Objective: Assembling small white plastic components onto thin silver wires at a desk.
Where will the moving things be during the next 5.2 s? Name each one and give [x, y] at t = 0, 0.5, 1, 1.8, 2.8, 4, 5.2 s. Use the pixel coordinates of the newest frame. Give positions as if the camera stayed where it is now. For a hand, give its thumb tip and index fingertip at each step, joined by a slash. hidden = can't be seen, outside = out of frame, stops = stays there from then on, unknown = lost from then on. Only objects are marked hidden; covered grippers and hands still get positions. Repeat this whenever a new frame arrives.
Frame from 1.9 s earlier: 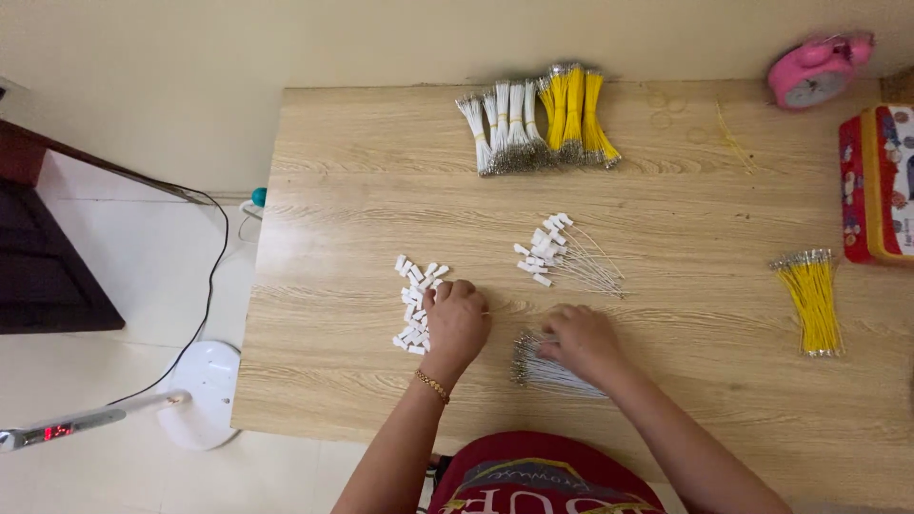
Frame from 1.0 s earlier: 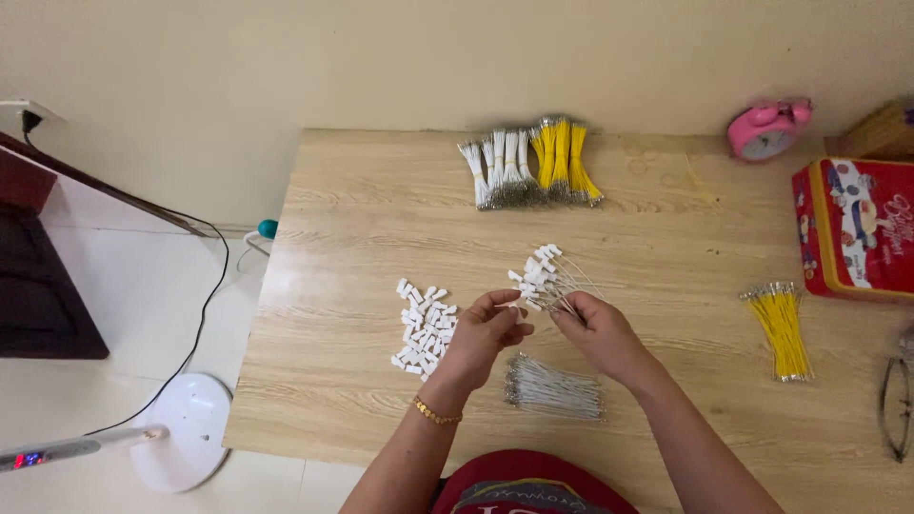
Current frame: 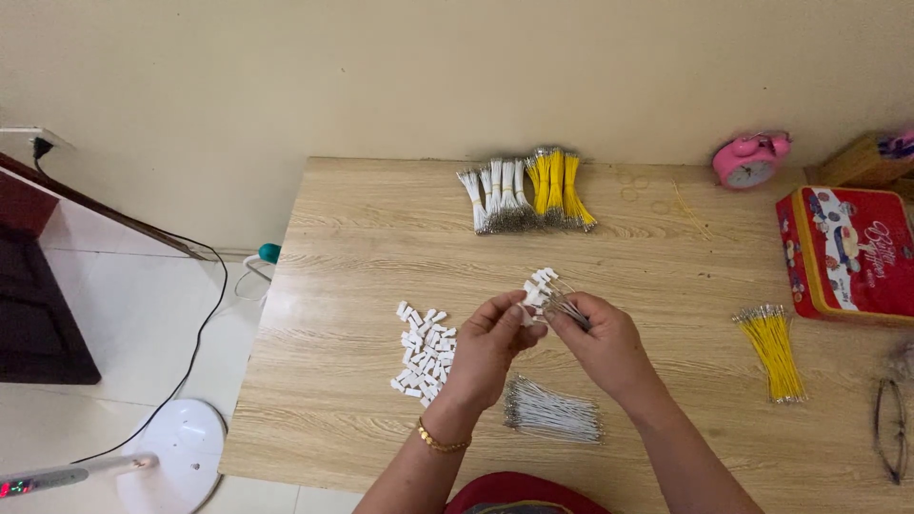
small bunch of thin wires: [567, 308] [571, 317] [571, 312] [565, 319] [551, 323] [574, 312] [568, 319]
left hand: [515, 310]/[523, 297] [509, 301]/[512, 288] [524, 317]/[531, 297] [517, 313]/[530, 304] [454, 339]/[448, 336] [528, 316]/[535, 314] [511, 304]/[515, 308]

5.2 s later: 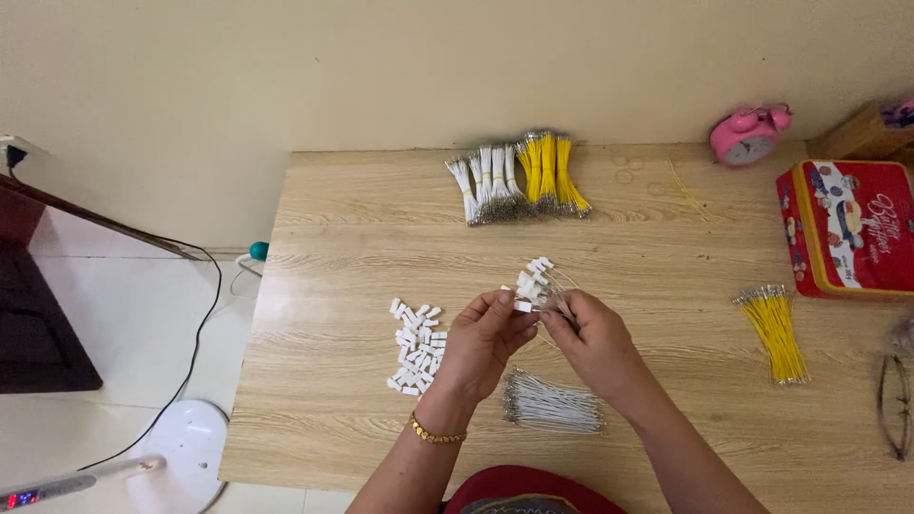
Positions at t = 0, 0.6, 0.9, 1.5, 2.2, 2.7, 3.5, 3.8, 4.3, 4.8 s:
small bunch of thin wires: [561, 310] [537, 329] [531, 333] [543, 302] [558, 302] [562, 298] [561, 308] [557, 301] [552, 304] [536, 310]
white plastic connector: [523, 306] [516, 330] [514, 332] [493, 323] hidden hidden hidden hidden hidden hidden
white plastic connector: hidden hidden hidden hidden [534, 308] [524, 310] [517, 299] [519, 302] [521, 302] [517, 312]
left hand: [503, 296]/[508, 299] [501, 322]/[502, 327] [501, 324]/[501, 327] [458, 333]/[456, 337] [526, 309]/[531, 304] [515, 301]/[521, 292] [496, 289]/[504, 284] [500, 293]/[507, 289] [504, 296]/[507, 295] [503, 306]/[503, 307]
right hand: [550, 317]/[547, 318] [529, 339]/[534, 339] [527, 338]/[527, 343] [542, 313]/[540, 314] [552, 315]/[542, 312] [546, 316]/[545, 308] [548, 315]/[544, 323] [548, 310]/[543, 321] [545, 310]/[543, 311] [535, 319]/[532, 324]

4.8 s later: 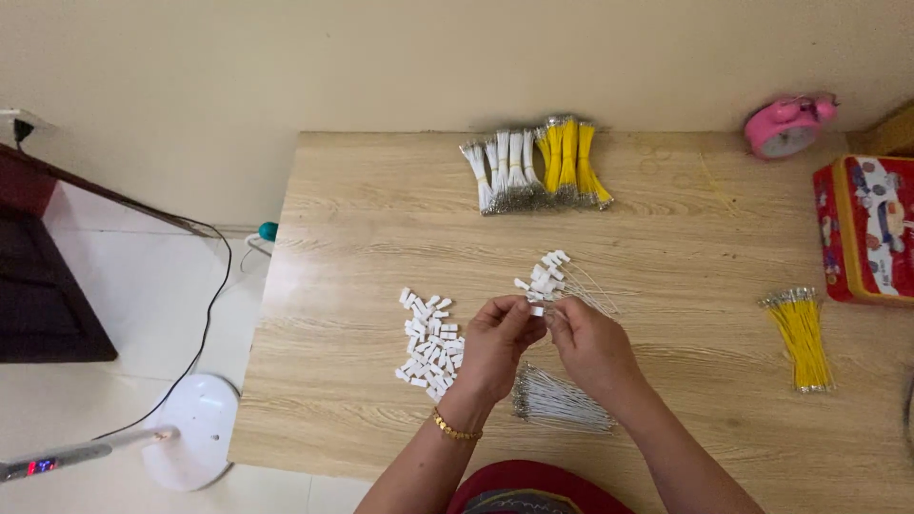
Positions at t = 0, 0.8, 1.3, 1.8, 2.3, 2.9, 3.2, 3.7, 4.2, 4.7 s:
small bunch of thin wires: [557, 311] [556, 319] [571, 300] [575, 341] [551, 383] [549, 375] [574, 372] [579, 373] [549, 339] [553, 320]
white plastic connector: hidden hidden hidden [517, 310] [512, 341] [509, 341] [529, 350] [551, 358] hidden hidden
left hand: [522, 304]/[522, 305] [456, 311]/[451, 297] [469, 304]/[458, 297] [503, 311]/[513, 288] [490, 332]/[498, 326] [483, 330]/[490, 330] [508, 340]/[511, 338] [537, 350]/[533, 352] [445, 323]/[443, 316] [430, 329]/[425, 330]
right hand: [556, 321]/[552, 325] [555, 328]/[553, 330] [561, 305]/[554, 298] [548, 341]/[545, 328] [526, 378]/[526, 367] [530, 379]/[526, 372] [557, 376]/[547, 365] [572, 374]/[570, 381] [546, 349]/[549, 347] [554, 339]/[554, 327]

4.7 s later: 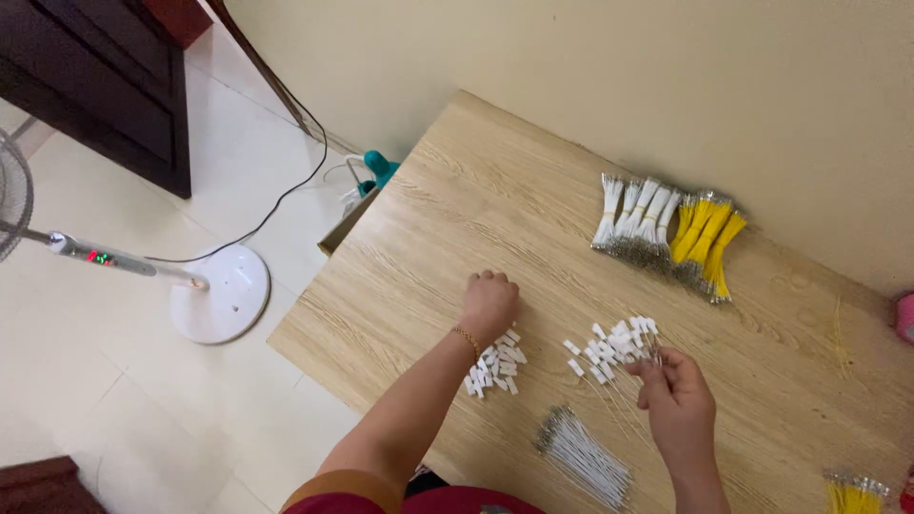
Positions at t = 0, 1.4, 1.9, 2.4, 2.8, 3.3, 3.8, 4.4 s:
small bunch of thin wires: [653, 350] [672, 384] [667, 382] [631, 361] [643, 353] [644, 334] [669, 369] [685, 386]
white plastic connector: hidden hidden hidden hidden hidden [631, 315] [631, 341] [625, 345]
left hand: [513, 302]/[505, 301] [615, 317]/[616, 333] [622, 326]/[622, 340] [612, 338]/[601, 343] [521, 313]/[519, 304] [614, 316]/[626, 310] [618, 337]/[639, 332] [621, 353]/[634, 323]
right hand: [648, 367]/[649, 356] [650, 386]/[658, 377] [645, 385]/[651, 375] [624, 368]/[627, 371] [639, 359]/[631, 358] [635, 341]/[628, 347] [648, 366]/[645, 358] [656, 381]/[656, 378]

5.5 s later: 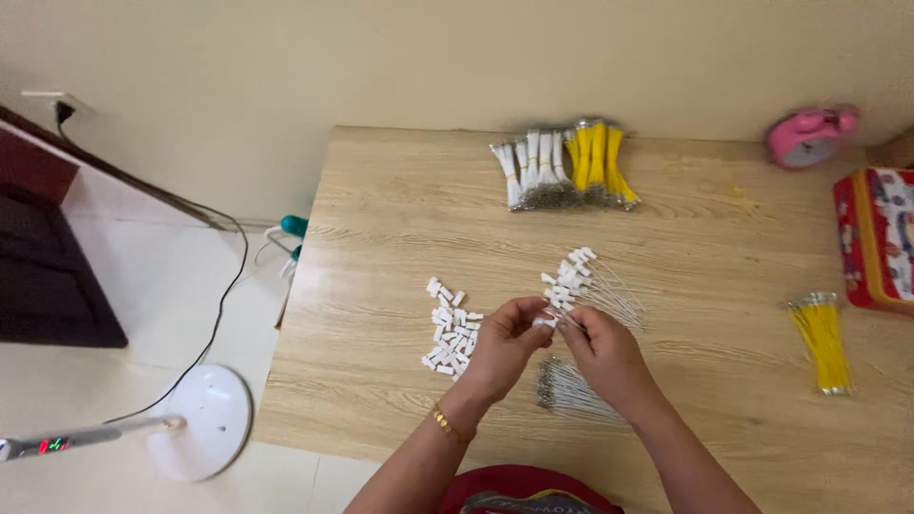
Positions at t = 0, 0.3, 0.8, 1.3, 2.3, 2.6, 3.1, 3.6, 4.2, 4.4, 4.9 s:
small bunch of thin wires: [570, 317] [581, 314] [579, 289] [607, 287] [610, 310] [605, 311] [592, 311] [584, 311] [585, 294] [594, 300] [610, 314]
white plastic connector: hidden hidden [509, 285] [569, 279] [563, 291] [568, 296] [572, 305] hidden hidden hidden hidden
white plastic connector: hidden hidden hidden hidden hidden hidden hidden hidden hidden [536, 274] [566, 293]
left hand: [548, 329]/[544, 301] [474, 304]/[462, 289] [516, 296]/[504, 291] [563, 279]/[571, 275] [542, 278]/[558, 276] [547, 282]/[560, 282] [559, 298]/[559, 305] [442, 295]/[430, 291] [493, 282]/[488, 260] [534, 276]/[537, 257] [555, 287]/[555, 274]
right hand: [565, 329]/[562, 330] [581, 323]/[579, 320] [579, 299]/[577, 290] [591, 298]/[587, 292] [593, 316]/[596, 310] [591, 313]/[588, 308] [584, 319]/[582, 318] [589, 323]/[581, 315] [587, 303]/[576, 295] [591, 307]/[583, 307] [600, 316]/[592, 315]

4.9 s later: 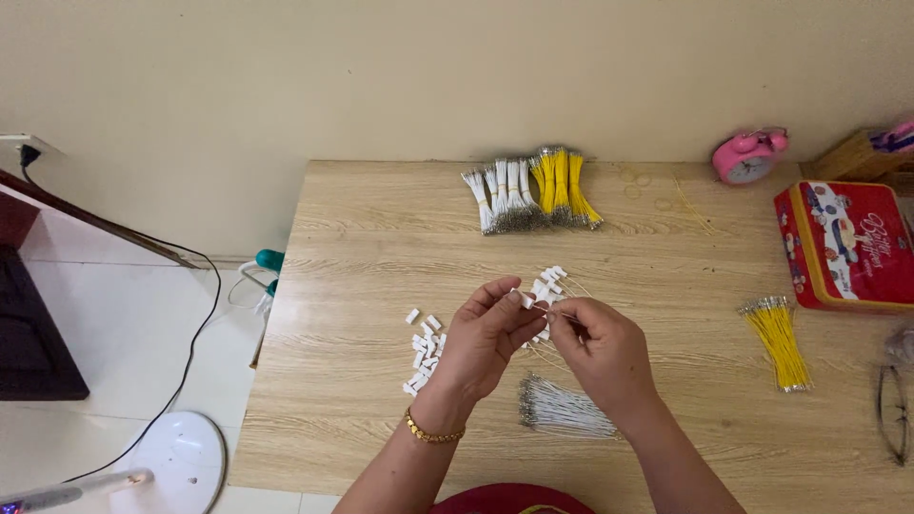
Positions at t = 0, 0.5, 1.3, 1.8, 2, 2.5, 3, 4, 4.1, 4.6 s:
small bunch of thin wires: [563, 316] [552, 321] [543, 319] [546, 315] [545, 301] [554, 298] [550, 310] [549, 318] [548, 317] hidden
white plastic connector: [411, 316] [411, 316] [411, 316] [452, 309] [471, 307] [523, 299] [526, 308] [538, 310] [541, 311] [512, 322]
left hand: [513, 295]/[514, 283] [517, 301]/[515, 292] [525, 311]/[518, 305] [418, 329]/[410, 320] [431, 310]/[426, 302] [522, 308]/[525, 288] [516, 311]/[524, 295] [523, 312]/[532, 303] [527, 312]/[533, 304] [501, 317]/[496, 297]
right hand: [554, 318]/[547, 318] [556, 322]/[554, 321] [549, 325]/[545, 327] [548, 330]/[540, 320] [545, 310]/[538, 301] [556, 308]/[552, 305] [558, 317]/[553, 325] [553, 325]/[549, 322] [556, 324]/[551, 323] [540, 325]/[541, 322]

